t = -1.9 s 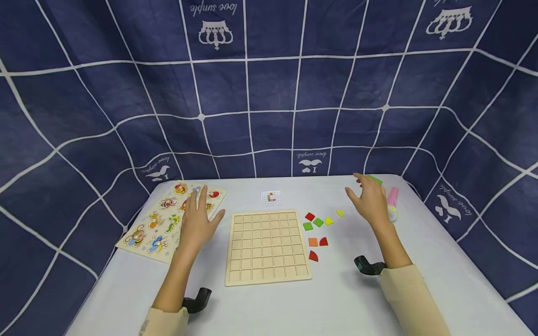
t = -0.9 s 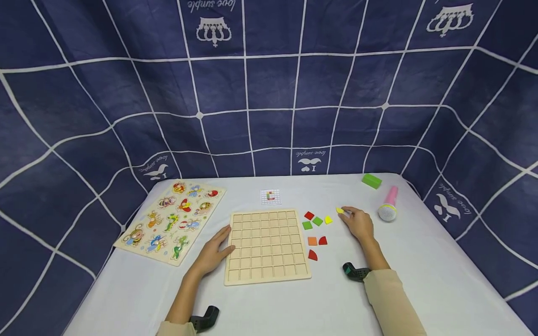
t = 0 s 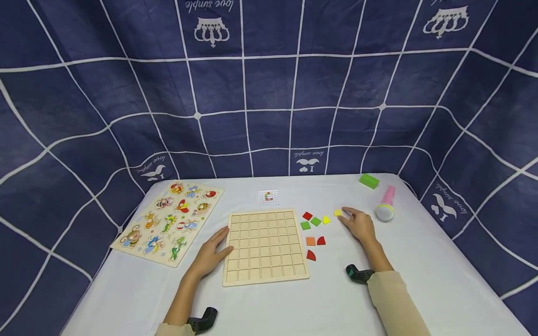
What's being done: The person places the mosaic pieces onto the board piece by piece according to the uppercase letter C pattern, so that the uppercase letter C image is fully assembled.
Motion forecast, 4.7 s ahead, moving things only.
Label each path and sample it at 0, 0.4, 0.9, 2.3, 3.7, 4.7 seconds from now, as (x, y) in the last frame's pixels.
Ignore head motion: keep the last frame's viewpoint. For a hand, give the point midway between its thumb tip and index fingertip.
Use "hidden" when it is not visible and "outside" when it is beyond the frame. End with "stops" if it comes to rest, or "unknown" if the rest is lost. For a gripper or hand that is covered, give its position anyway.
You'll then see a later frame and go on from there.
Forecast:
yellow quarter-circle tile: (338, 213) (338, 212) (338, 212) (339, 213) (272, 223) (271, 224)
right hand: (340, 215) (339, 214) (339, 214) (339, 216) (268, 225) (300, 212)

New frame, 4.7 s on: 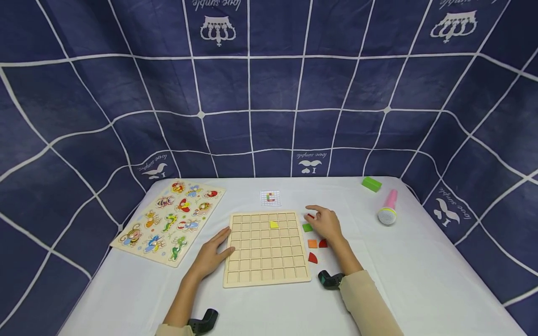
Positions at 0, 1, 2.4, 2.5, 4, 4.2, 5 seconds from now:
red square tile: hidden (310, 215) (271, 215) (267, 218) (264, 225) stops
right hand: (303, 214) (310, 217) (269, 217) (265, 220) (280, 216) (295, 211) (326, 222)

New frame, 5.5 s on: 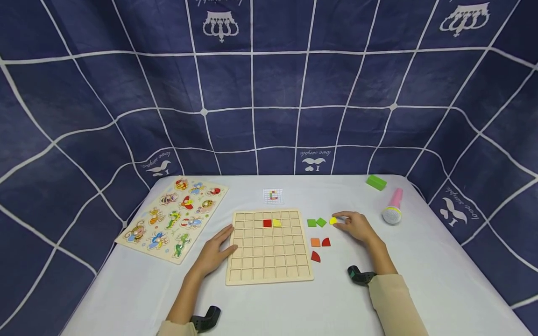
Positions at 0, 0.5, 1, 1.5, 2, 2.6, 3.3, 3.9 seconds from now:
yellow quarter-circle tile: (333, 220) (332, 218) (300, 209) (266, 211) (258, 222) stops
right hand: (333, 223) (332, 221) (299, 211) (263, 212) (254, 223) (254, 225) (278, 214) (310, 222)

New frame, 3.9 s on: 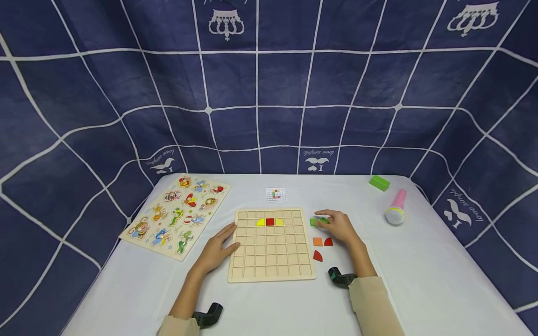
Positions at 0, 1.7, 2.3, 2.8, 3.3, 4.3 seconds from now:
green square tile: (314, 222) (266, 221) (261, 229) stops
right hand: (313, 221) (265, 223) (259, 231) (258, 231) (267, 227) (324, 224)

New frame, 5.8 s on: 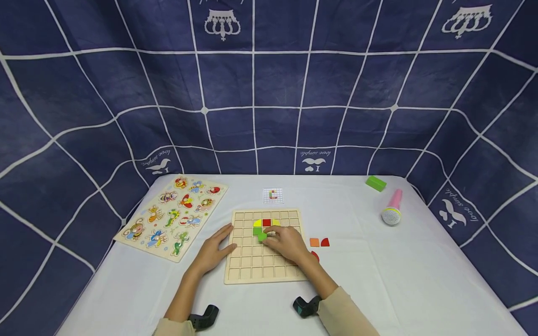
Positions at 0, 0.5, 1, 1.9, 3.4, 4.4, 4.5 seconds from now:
red quarter-circle tile: (324, 243) (324, 243) (324, 243) hidden (325, 237) (309, 232) (301, 234)
right hand: (260, 239) (255, 242) (254, 241) (308, 235) (327, 242) (310, 238) (301, 239)

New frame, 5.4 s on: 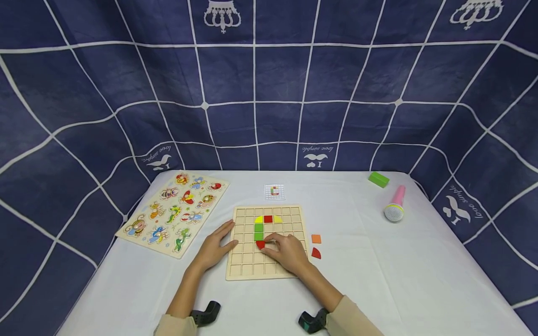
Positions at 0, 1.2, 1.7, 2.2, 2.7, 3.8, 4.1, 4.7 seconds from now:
orange square tile: (316, 238) (316, 238) (316, 238) (316, 238) (317, 238) (271, 244) stops
right hand: (259, 249) (258, 250) (267, 245) (311, 238) (318, 242) (269, 248) (269, 249) (273, 247)

